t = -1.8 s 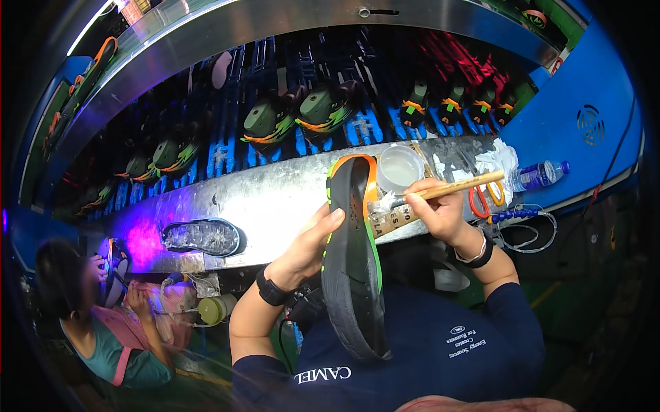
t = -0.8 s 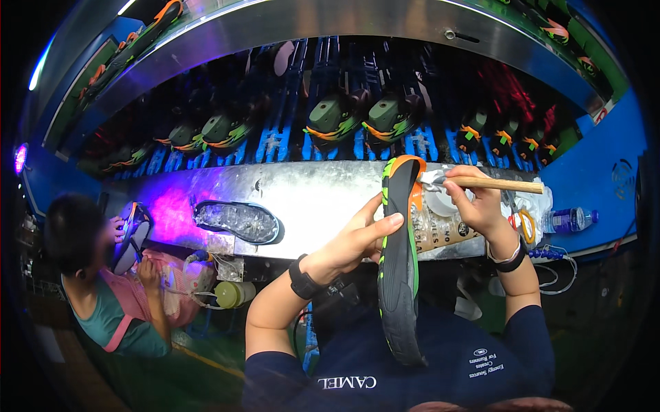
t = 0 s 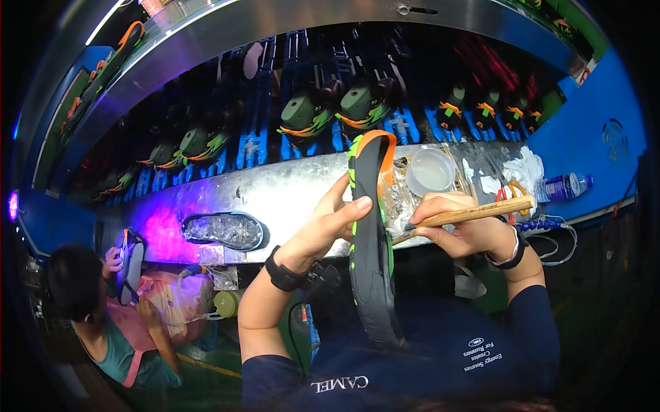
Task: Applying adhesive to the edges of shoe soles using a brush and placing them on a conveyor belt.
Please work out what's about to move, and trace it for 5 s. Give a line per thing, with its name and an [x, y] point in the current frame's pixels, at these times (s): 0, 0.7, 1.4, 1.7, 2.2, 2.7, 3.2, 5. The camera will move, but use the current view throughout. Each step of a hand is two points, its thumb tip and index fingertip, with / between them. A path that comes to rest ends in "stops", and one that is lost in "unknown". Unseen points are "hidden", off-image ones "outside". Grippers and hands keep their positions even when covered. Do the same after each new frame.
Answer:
wooden-handled glue brush: [464, 215] [464, 250] [512, 203] [517, 210] [525, 207] [513, 203] [507, 197] [498, 180]
black sole with orange heel: [372, 237] [364, 234] [284, 144] outside outside outside outside hidden
black sole with orange heel: hidden hidden [107, 42] [107, 42] [107, 42] [107, 42] [117, 52] [308, 200]
left hand: [367, 201]/[361, 169] [366, 195]/[361, 164] [284, 187]/[276, 105] outside [445, 216]/[463, 177] [315, 55]/[303, 36] [115, 71]/[87, 96] [248, 187]/[314, 169]
right hand: [421, 232]/[419, 223] [419, 274]/[416, 265] [493, 204]/[490, 198] [500, 208]/[497, 203] [506, 204]/[504, 200] [492, 204]/[491, 198] [485, 196]/[483, 193] [481, 173]/[476, 172]

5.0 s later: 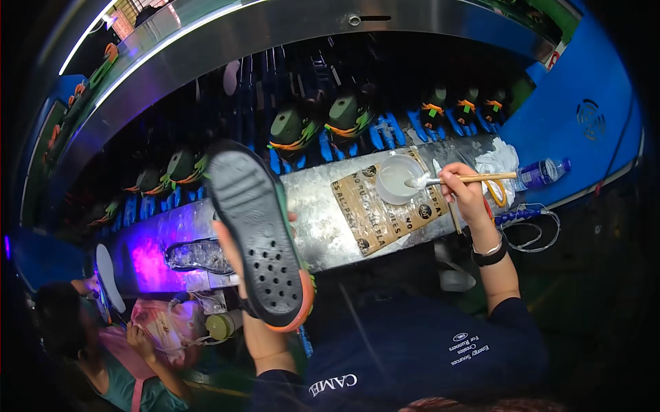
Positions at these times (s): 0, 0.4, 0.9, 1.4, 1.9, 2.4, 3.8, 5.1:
wooden-handled glue brush: [464, 179] [453, 166] [445, 157] [445, 162] [441, 155] [448, 164] [444, 216] [439, 208]
black sole with orange heel: [258, 235] [289, 259] [286, 243] [288, 241] [286, 234] [286, 177] [296, 163] [307, 167]
left hand: [210, 222]/[271, 196] [262, 253]/[301, 234] [267, 259]/[296, 232] [271, 259]/[292, 239] [264, 250]/[291, 231] [331, 231]/[310, 191] [354, 238]/[336, 209] [336, 224]/[318, 185]
right hand: [446, 175]/[441, 175] [436, 172]/[432, 165] [427, 166]/[425, 162] [424, 164]/[426, 163] [421, 165]/[421, 161] [427, 177]/[426, 175] [411, 227]/[409, 221] [404, 224]/[402, 219]

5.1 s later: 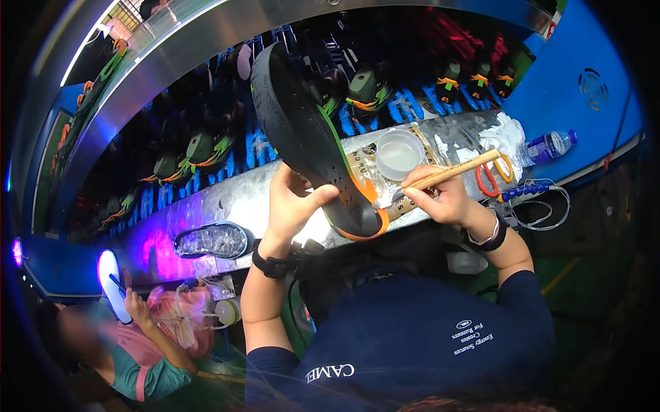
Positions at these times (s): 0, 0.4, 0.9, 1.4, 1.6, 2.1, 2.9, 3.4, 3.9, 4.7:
wooden-handled glue brush: [441, 176] [441, 175] [429, 179] [426, 160] [423, 151] [431, 157] [533, 195] [507, 171] [506, 171] [488, 167]
black sole with orange heel: [312, 144] [318, 148] [331, 158] [346, 174] [348, 176] [351, 175] outside stops
black sole with orange heel: hidden hidden hidden hidden hidden hidden [96, 70] [96, 70] [107, 70] [106, 56]
left hand: [337, 192]/[320, 156] [330, 188]/[320, 155] [334, 197]/[328, 163] [343, 218]/[336, 177] [344, 220]/[338, 178] [348, 218]/[342, 179] outside [100, 101]/[84, 106] [103, 90]/[97, 96] [85, 91]/[78, 80]
right hand: [407, 193]/[405, 188] [405, 190]/[401, 182] [391, 187]/[389, 179] [387, 163]/[386, 154] [382, 151]/[383, 143] [393, 160]/[393, 152] [513, 185]/[512, 181] [491, 167]/[489, 165] [483, 163]/[483, 164] [467, 162]/[467, 162]

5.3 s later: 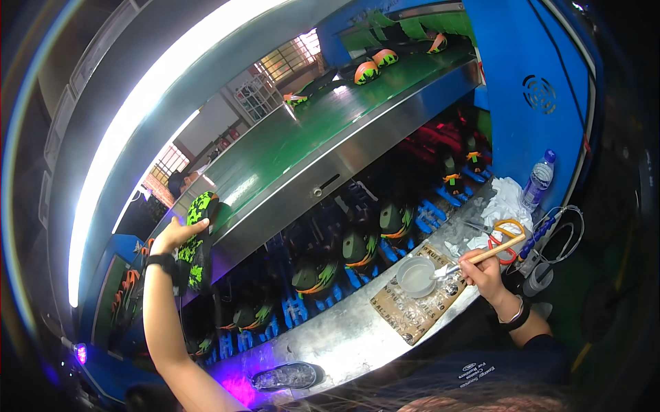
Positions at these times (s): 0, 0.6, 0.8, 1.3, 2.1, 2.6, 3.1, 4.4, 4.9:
wooden-handled glue brush: [483, 256] [455, 232] [446, 238] [438, 242] [435, 275] [426, 277] [436, 279] [430, 282] [433, 303]
black sole with orange heel: [198, 242] [272, 320] [351, 361] [347, 367] [378, 367] [381, 369] [381, 366] [388, 360] [392, 353]
left hand: [195, 228]/[183, 230] [235, 330]/[288, 299] [317, 345]/[360, 332] [333, 345]/[369, 341] [356, 340]/[386, 333] [360, 339]/[388, 332] [355, 334]/[381, 328] [361, 333]/[368, 316] [366, 329]/[361, 306]
right hand: [463, 264]/[462, 262] [437, 248]/[437, 246] [432, 253]/[432, 251] [426, 259]/[427, 258] [418, 296]/[413, 291] [403, 295]/[401, 290] [415, 295]/[413, 292] [408, 299]/[405, 293] [409, 323]/[404, 319]

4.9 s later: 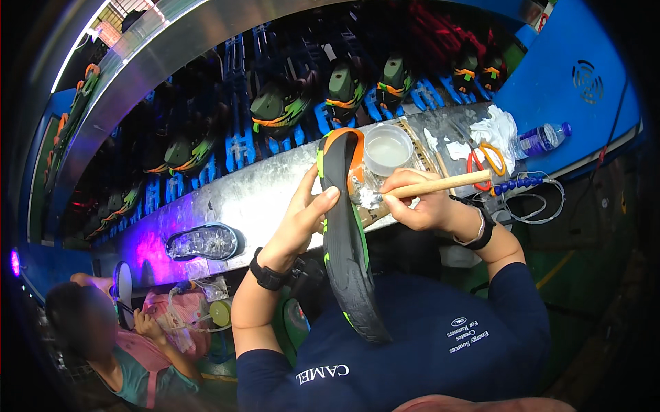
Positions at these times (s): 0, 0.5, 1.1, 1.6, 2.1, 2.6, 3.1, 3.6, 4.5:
wooden-handled glue brush: [428, 186] [431, 227] [429, 240] [465, 201] [489, 184] [483, 177] [467, 159] [459, 157] [483, 167]
black sole with orange heel: [348, 235] [330, 229] [318, 227] [306, 222] outside outside outside outside hidden
black sole with orange heel: hidden hidden hidden hidden [64, 75] [64, 75] [76, 95] [61, 97] [97, 70]
left hand: [334, 191]/[326, 160] [323, 185]/[325, 159] [316, 185]/[314, 152] [290, 178]/[297, 154] unknown
right hand: [388, 200]/[385, 193] [390, 242]/[390, 237] [385, 251]/[388, 250] [423, 213]/[421, 204] [466, 187]/[465, 182] [459, 180]/[457, 176] [446, 160]/[445, 159] [435, 162]/[434, 159] [459, 169]/[459, 167]

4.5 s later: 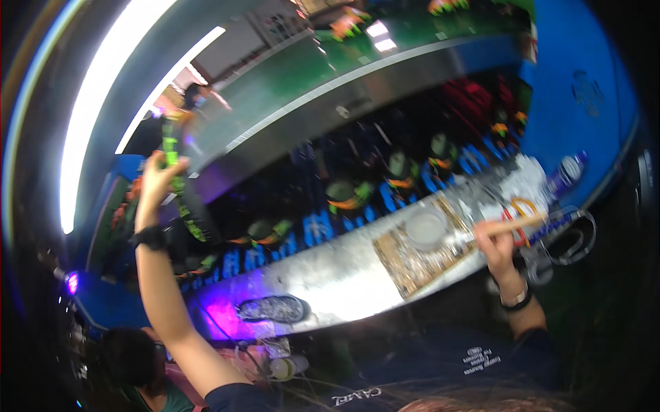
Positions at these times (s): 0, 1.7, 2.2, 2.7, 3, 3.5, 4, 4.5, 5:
wooden-handled glue brush: [500, 229] [443, 231] [446, 232] [451, 236] [448, 242] [434, 232] [430, 275] [439, 309] [494, 245]
black sole with orange heel: [180, 177] [358, 314] [359, 313] [365, 311] [364, 310] [366, 307] [363, 302] [360, 292] [334, 270]
left hand: [186, 163]/[173, 157] [355, 282]/[379, 281] [355, 278]/[378, 273] [363, 278]/[379, 264] [360, 276]/[373, 261] [360, 275]/[369, 257] [356, 271]/[361, 251] [353, 261]/[355, 241] [310, 246]/[317, 228]
right hand: [478, 236]/[479, 234] [412, 244]/[411, 236] [420, 243]/[419, 238] [421, 252]/[421, 249] [420, 253]/[420, 250] [403, 245]/[405, 241] [393, 287]/[396, 284] [398, 320]/[401, 311] [462, 259]/[463, 258]

